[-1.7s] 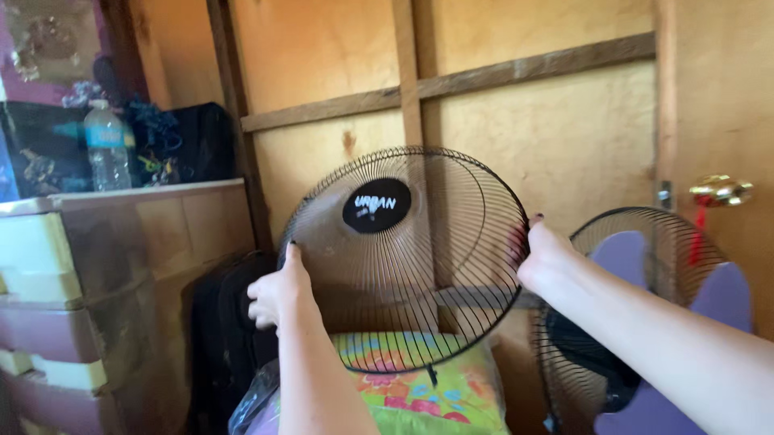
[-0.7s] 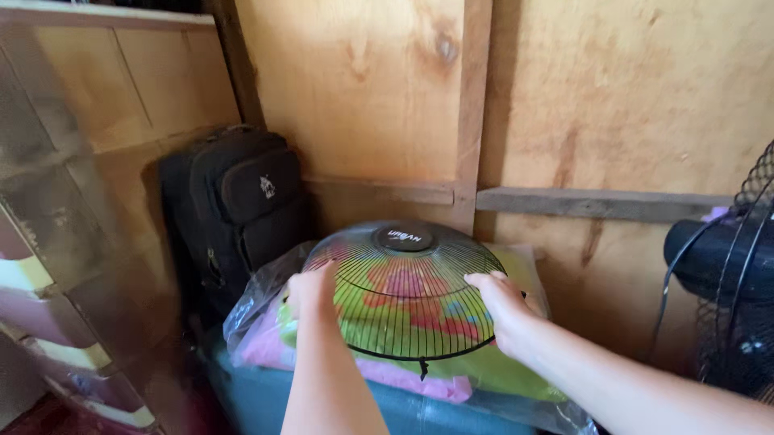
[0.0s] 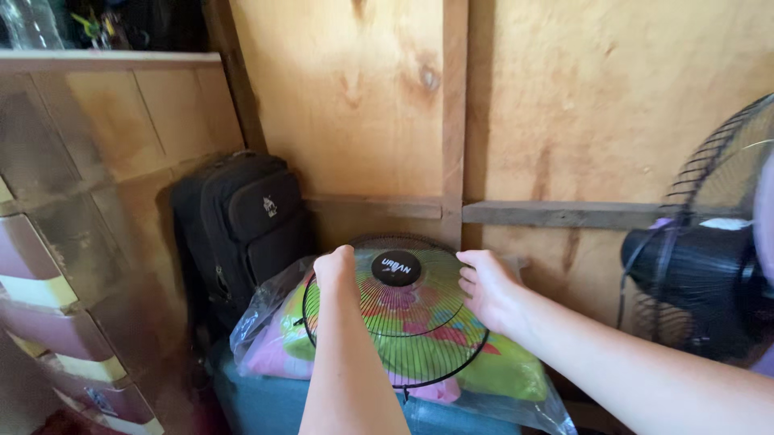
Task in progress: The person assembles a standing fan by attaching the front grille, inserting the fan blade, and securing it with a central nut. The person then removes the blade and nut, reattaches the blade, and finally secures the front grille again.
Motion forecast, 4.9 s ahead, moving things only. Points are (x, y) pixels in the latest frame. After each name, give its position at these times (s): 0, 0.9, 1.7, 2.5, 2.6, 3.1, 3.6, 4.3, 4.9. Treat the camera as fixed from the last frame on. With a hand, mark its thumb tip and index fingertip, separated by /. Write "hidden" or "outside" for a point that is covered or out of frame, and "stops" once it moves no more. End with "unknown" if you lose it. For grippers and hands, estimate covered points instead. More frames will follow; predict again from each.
purple three-blade fan propeller: (767, 242) (767, 242) (767, 242) (767, 242) (767, 242) (767, 242) (726, 273) (723, 271) (729, 274)
left hand: (347, 252)/(341, 263) (547, 157)/(539, 156) (728, 15)/outside (570, 210)/outside (580, 194)/(754, 152) (742, 226)/(694, 200) (729, 224)/(670, 224) (738, 265)/(663, 246) (711, 308)/(647, 293)
right hand: (458, 255)/(465, 266) (745, 152)/(676, 168) unknown

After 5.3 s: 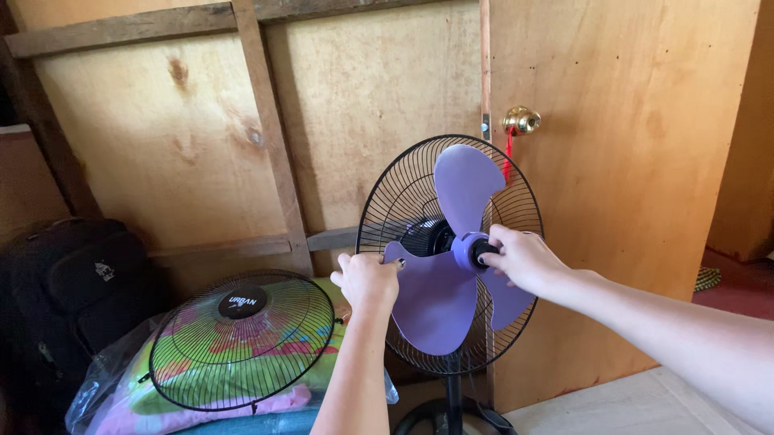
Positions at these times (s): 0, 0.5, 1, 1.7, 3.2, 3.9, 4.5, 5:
black round blade nut: (483, 253) (485, 254) (480, 254) (481, 255) (483, 253) (468, 202) (431, 190) (442, 190)
left hand: (401, 264)/(387, 262) (399, 263)/(385, 263) (398, 263)/(386, 262) (397, 268)/(386, 269) (396, 271)/(386, 269) (444, 198)/(442, 211) (413, 188)/(417, 176) (417, 196)/(423, 188)
right hand: (483, 258)/(495, 254) (492, 266)/(499, 249) (488, 268)/(498, 250) (479, 259)/(498, 259) (484, 254)/(497, 258) (479, 223)/(465, 205) (491, 229)/(453, 195) (499, 224)/(457, 199)

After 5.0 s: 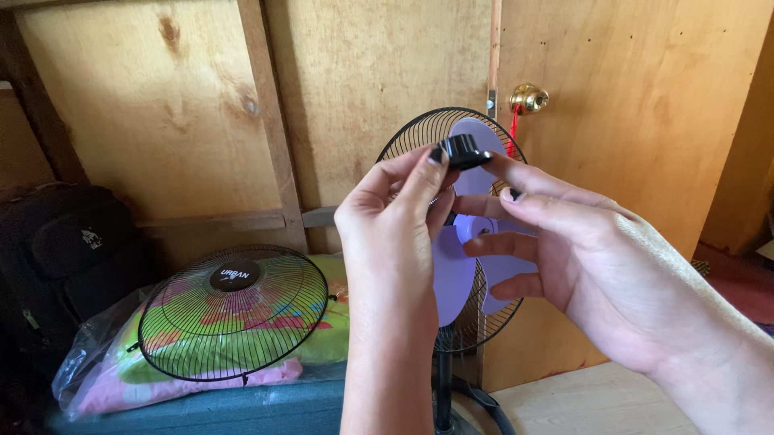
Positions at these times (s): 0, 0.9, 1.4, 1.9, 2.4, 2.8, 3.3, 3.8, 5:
black round blade nut: (462, 153) (488, 183) (489, 191) (455, 209) (296, 228) (257, 248) (230, 250) (221, 262) (217, 280)
left hand: (430, 163)/(436, 155) (467, 212)/(475, 197) (497, 197)/(477, 207) (445, 191)/(464, 200) (283, 220)/(286, 222) (236, 252)/(244, 256) (221, 260)/(226, 261) (219, 267)/(220, 271) (228, 184)/(237, 190)
right hand: (519, 195)/(472, 168) (520, 187)/(484, 199) (515, 204)/(490, 189) (503, 233)/(475, 209) (546, 221)/(530, 217) (366, 229)/(351, 223) (251, 260)/(263, 235) (255, 271)/(267, 241) (255, 173)/(285, 143)

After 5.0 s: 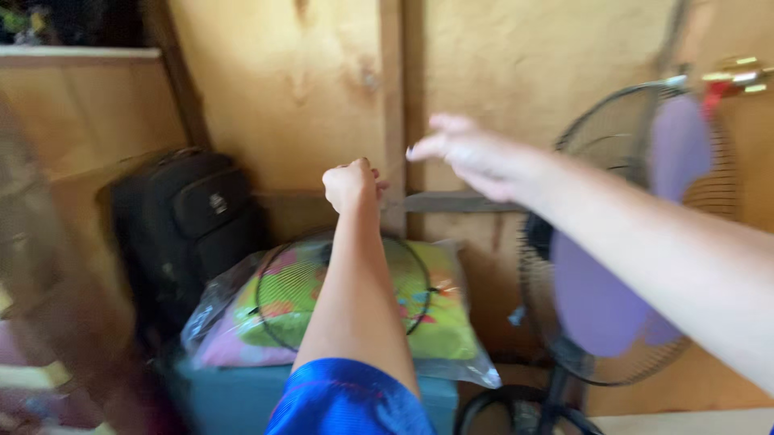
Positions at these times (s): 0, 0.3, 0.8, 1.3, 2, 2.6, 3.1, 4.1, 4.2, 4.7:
purple three-blade fan propeller: (647, 242) (647, 242) (661, 243) (660, 247) (658, 249) (670, 252) (674, 250) (674, 247) (670, 246) (663, 247)
left hand: (363, 163)/(369, 169) (533, 86)/(492, 112) (555, 178)/(548, 125) (559, 177)/(539, 130) (549, 180)/(542, 131) (546, 178)/(542, 148) (554, 172)/(538, 171) (534, 177)/(538, 162) (534, 176)/(532, 166) (541, 182)/(535, 171)
right hand: (413, 152)/(434, 119) (739, 39)/(713, 22) (689, 251)/(667, 225) (698, 259)/(665, 239) (689, 254)/(667, 239) (670, 237)/(659, 234) (663, 246)/(669, 245) (690, 265)/(709, 235) (685, 266)/(699, 241) (651, 269)/(700, 239)

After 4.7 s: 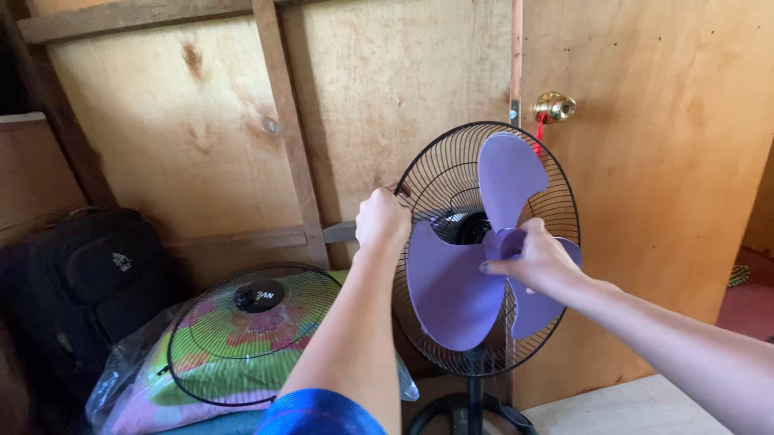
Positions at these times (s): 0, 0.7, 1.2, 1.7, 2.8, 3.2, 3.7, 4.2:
purple three-blade fan propeller: (504, 250) (518, 252) (510, 252) (506, 249) (502, 254) (506, 252) (514, 253) (533, 251)
right hand: (488, 269)/(524, 240) (510, 273)/(532, 239) (509, 269)/(527, 234) (502, 264)/(522, 231) (515, 266)/(522, 234) (494, 268)/(518, 237) (503, 271)/(530, 232) (518, 269)/(546, 246)

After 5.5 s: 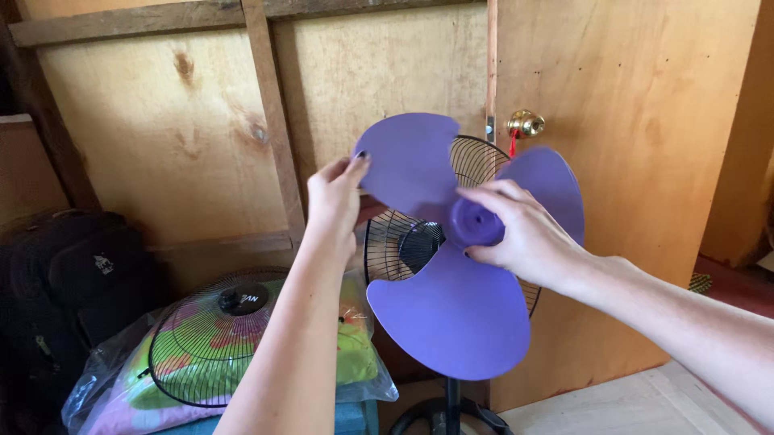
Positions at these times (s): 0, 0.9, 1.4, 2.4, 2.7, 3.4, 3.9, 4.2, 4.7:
purple three-blade fan propeller: (476, 221) (486, 150) (471, 187) (480, 157) (499, 198) (507, 252) (505, 255) (498, 248) (502, 249)
left hand: (362, 153)/(373, 162) (315, 181)/(364, 187) (329, 179)/(345, 174) (322, 170)/(350, 171) (354, 200)/(372, 201) (392, 199)/(398, 183) (376, 231)/(360, 199) (372, 240)/(367, 203) (371, 239)/(369, 203)
right hand: (471, 258)/(460, 192) (548, 178)/(543, 166) (579, 146)/(548, 166) (572, 171)/(567, 162) (579, 171)/(558, 147) (496, 285)/(500, 222) (496, 278)/(514, 235) (490, 268)/(513, 229) (493, 267)/(513, 226)

